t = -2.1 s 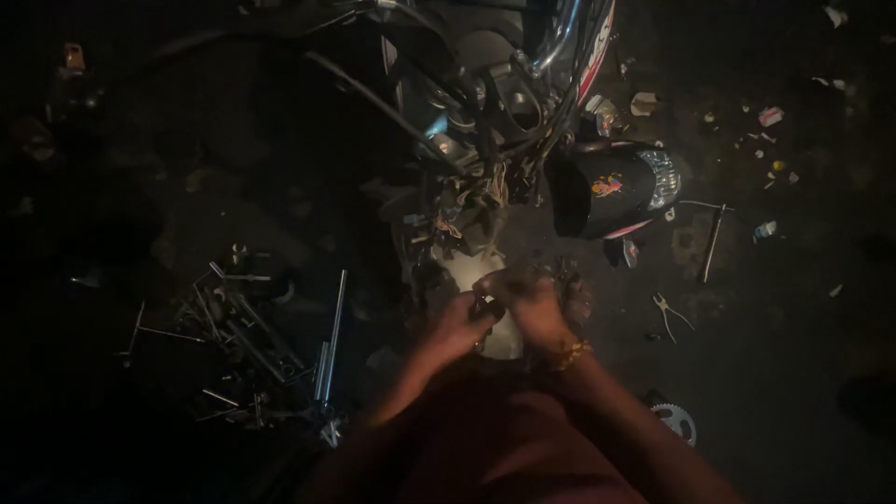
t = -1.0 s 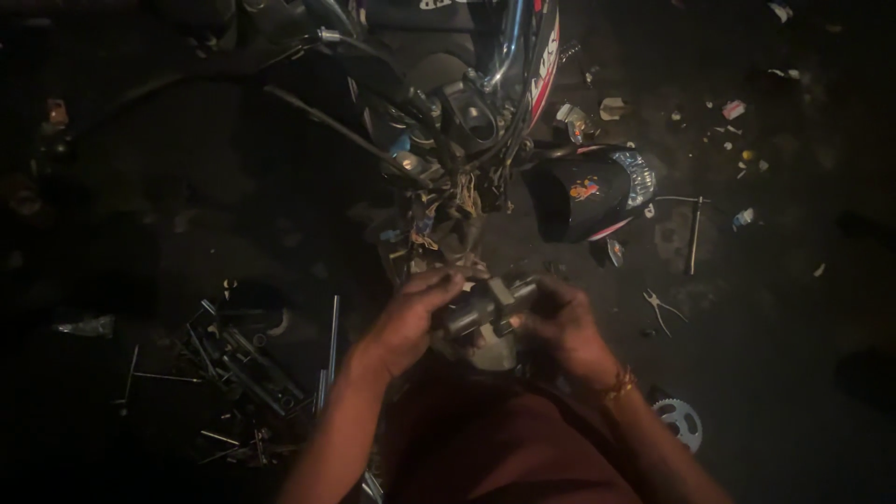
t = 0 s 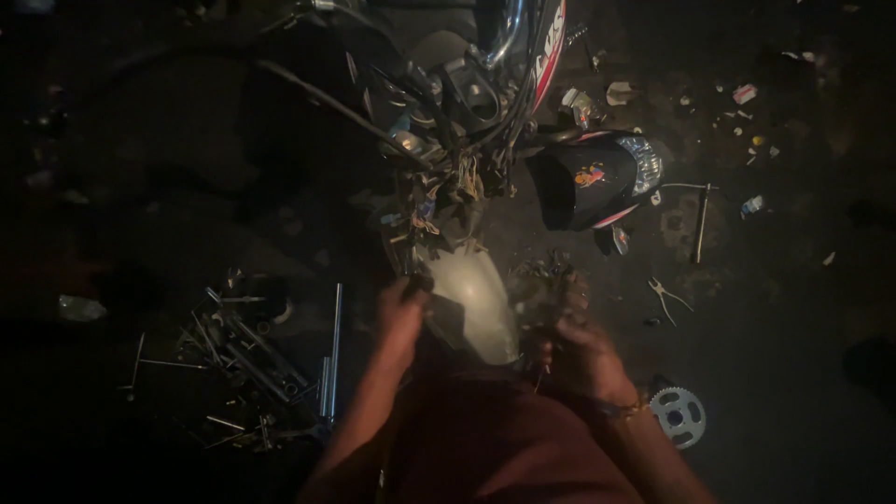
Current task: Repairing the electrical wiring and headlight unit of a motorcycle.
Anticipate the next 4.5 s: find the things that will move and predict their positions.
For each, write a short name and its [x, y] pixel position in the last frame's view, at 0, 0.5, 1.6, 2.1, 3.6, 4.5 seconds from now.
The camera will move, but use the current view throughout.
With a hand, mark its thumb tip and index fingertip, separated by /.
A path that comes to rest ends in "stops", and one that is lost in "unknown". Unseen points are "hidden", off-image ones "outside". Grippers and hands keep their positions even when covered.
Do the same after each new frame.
black and metal ignition switch: [557, 325] [590, 313] [495, 203] [507, 204] [543, 237] [541, 193]
wiring harness with orange wire: [424, 224] [430, 227] [450, 173] [458, 163] [507, 129] [535, 119]
left hand: [432, 288]/[439, 288] [437, 244]/[435, 241] [452, 256]/[456, 249] [457, 262]/[457, 248] [474, 233]/[501, 235] [499, 215]/[491, 201]
right hand: [563, 324]/[539, 305] [581, 339]/[573, 294] [468, 232]/[474, 235] [488, 224]/[483, 224] [512, 260]/[511, 256] [511, 212]/[525, 193]

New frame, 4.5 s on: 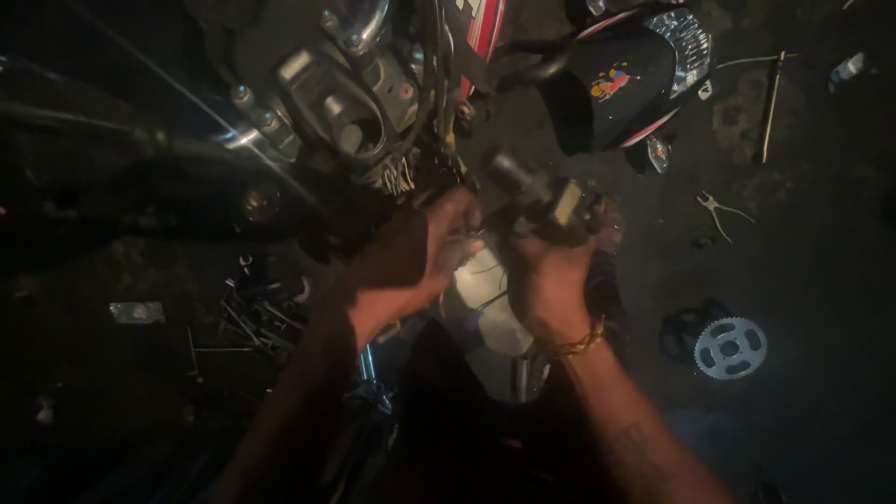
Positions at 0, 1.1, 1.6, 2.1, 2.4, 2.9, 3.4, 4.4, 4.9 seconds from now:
black and metal ignition switch: [543, 199] [621, 208] [583, 206] [586, 240] [582, 244] [577, 231] [578, 228] outside hidden
wiring harness with orange wire: [462, 238] [489, 245] [494, 249] [494, 252] [491, 260] [490, 265] [494, 244] [472, 191] [445, 186]
left hand: [487, 250]/[477, 227] [479, 260]/[476, 261] [490, 269]/[493, 252] [490, 262]/[483, 246] [490, 266]/[488, 253] [474, 278]/[486, 261] [482, 257]/[481, 242] [491, 210]/[484, 186] [465, 210]/[463, 210]
right hand: [508, 230]/[522, 203] [564, 225]/[553, 211] [529, 235]/[546, 222] [529, 255]/[531, 245] [528, 256]/[521, 250] [532, 251]/[533, 233] [537, 261]/[531, 246] outside outside

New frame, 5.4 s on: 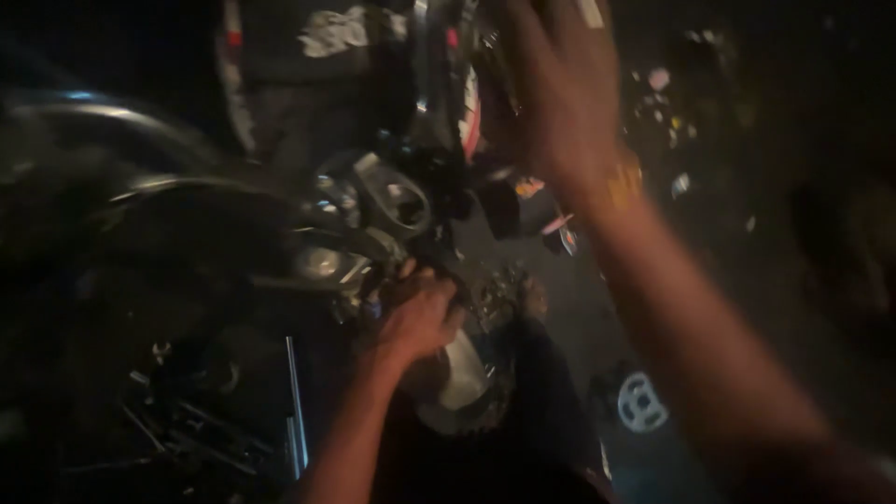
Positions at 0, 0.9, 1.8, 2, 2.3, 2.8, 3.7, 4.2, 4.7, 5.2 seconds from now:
yellow-handled pliers: hidden hidden [503, 378] [540, 346] [632, 263] [528, 283] [530, 262] [532, 256] [530, 261] [520, 255]
wiring harness with orange wire: [441, 291] hidden [430, 291] [464, 278] [537, 220] [481, 249] [497, 247] stops
left hand: [454, 318]/[446, 297] [434, 306]/[435, 294] [432, 298]/[424, 281] [450, 265]/[470, 270] [534, 241]/[529, 222] [473, 257]/[472, 253] [504, 250]/[497, 240] [511, 254]/[502, 244] [500, 251]/[497, 241] [502, 248]/[496, 243]
right hand: [480, 66]/outside [471, 430]/[480, 423] [492, 400]/[490, 396] [544, 358]/[537, 355] [618, 287]/[607, 287] [541, 318]/[505, 296] [549, 314]/[535, 292] [544, 295]/[537, 283] [543, 303]/[522, 282] [539, 294]/[526, 274]

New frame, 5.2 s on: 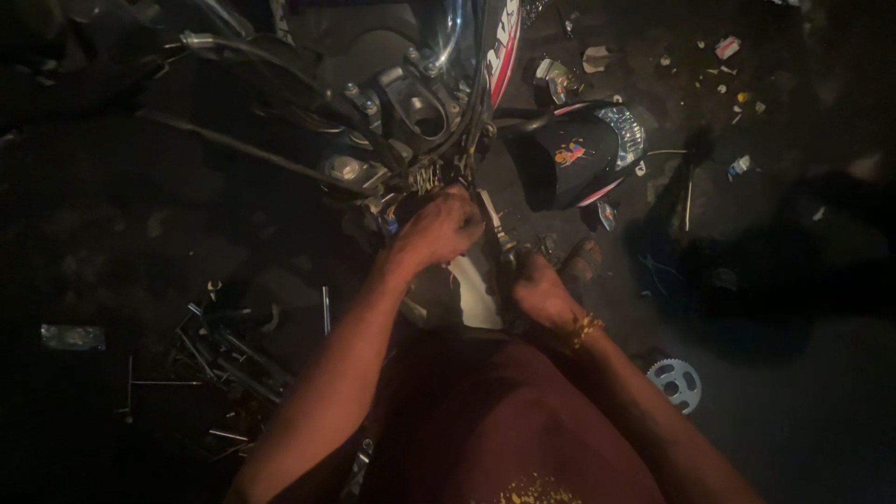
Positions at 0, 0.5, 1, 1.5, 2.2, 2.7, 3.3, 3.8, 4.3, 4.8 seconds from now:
yellow-handled pliers: [504, 242] [505, 241] [541, 241] [511, 213] [541, 210] [557, 209] [541, 196] [569, 220] [514, 254] [510, 246]
left hand: [478, 226]/[476, 222] [484, 228]/[482, 225] [484, 224]/[483, 220] [482, 200]/[479, 192] [482, 205]/[479, 201] [483, 239]/[483, 231] [474, 234]/[475, 231] [483, 241]/[482, 233] [480, 231]/[482, 219] [478, 236]/[479, 224]
right hand: [518, 279]/[509, 261] [498, 278]/[499, 266] [525, 275]/[525, 262] [481, 255]/[475, 239] [496, 249]/[507, 229] [510, 243]/[519, 230] [495, 232]/[502, 213] [542, 255]/[551, 237] [505, 299]/[495, 285] [524, 294]/[514, 268]

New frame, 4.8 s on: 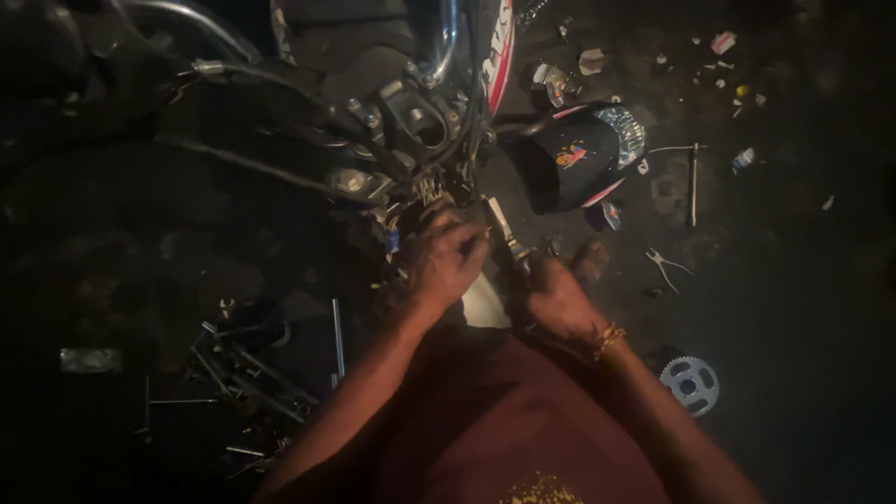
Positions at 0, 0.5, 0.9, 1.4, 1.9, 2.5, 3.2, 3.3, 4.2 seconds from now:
yellow-handled pliers: [514, 248] [514, 250] [529, 248] [526, 200] [528, 197] [577, 236] [534, 210] [528, 210] [558, 204]
wiring harness with orange wire: [483, 230] [485, 230] [486, 231] [482, 234] [479, 224] [462, 222] [487, 212] [484, 213] [492, 231]
left hand: [481, 239]/[481, 227] [486, 236]/[484, 227] [487, 238]/[486, 230] [487, 240]/[487, 201] [477, 215]/[469, 190] [448, 246]/[471, 230] [481, 220]/[487, 196] [478, 221]/[480, 202] [475, 242]/[485, 228]
right hand: [531, 295]/[520, 269] [514, 288]/[520, 282] [527, 291]/[539, 276] [489, 246]/[494, 227] [491, 236]/[493, 219] [543, 270]/[553, 245] [504, 247]/[515, 221] [498, 246]/[512, 222] [513, 230]/[522, 214]

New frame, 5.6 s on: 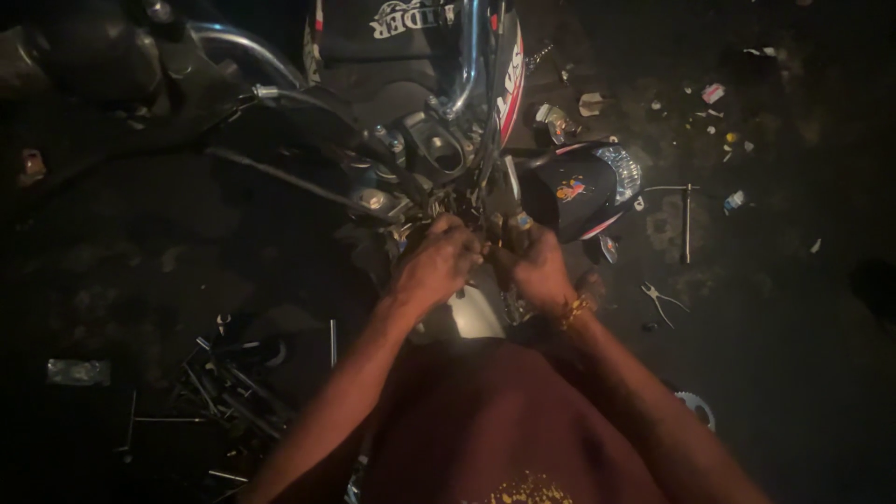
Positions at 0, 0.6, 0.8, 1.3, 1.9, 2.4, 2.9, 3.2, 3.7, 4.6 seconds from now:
yellow-handled pliers: [515, 214] [536, 235] [537, 228] [543, 231] [516, 267] [510, 268] [511, 269] [501, 270] [510, 270] [528, 271]
left hand: [475, 258]/[472, 248] [472, 259]/[479, 248] [479, 266]/[488, 253] [481, 266]/[489, 250] [476, 264]/[482, 257] [480, 258]/[479, 253] [477, 260]/[478, 247] [472, 261]/[473, 253] [502, 274]/[482, 265] [511, 260]/[493, 256]
right hand: [491, 249]/[494, 243] [503, 258]/[502, 242] [504, 252]/[508, 236] [521, 259]/[525, 257] [530, 305]/[527, 284] [516, 305]/[516, 298] [501, 299]/[498, 296] [512, 312]/[513, 299] [517, 304]/[514, 283] [560, 272]/[533, 274]

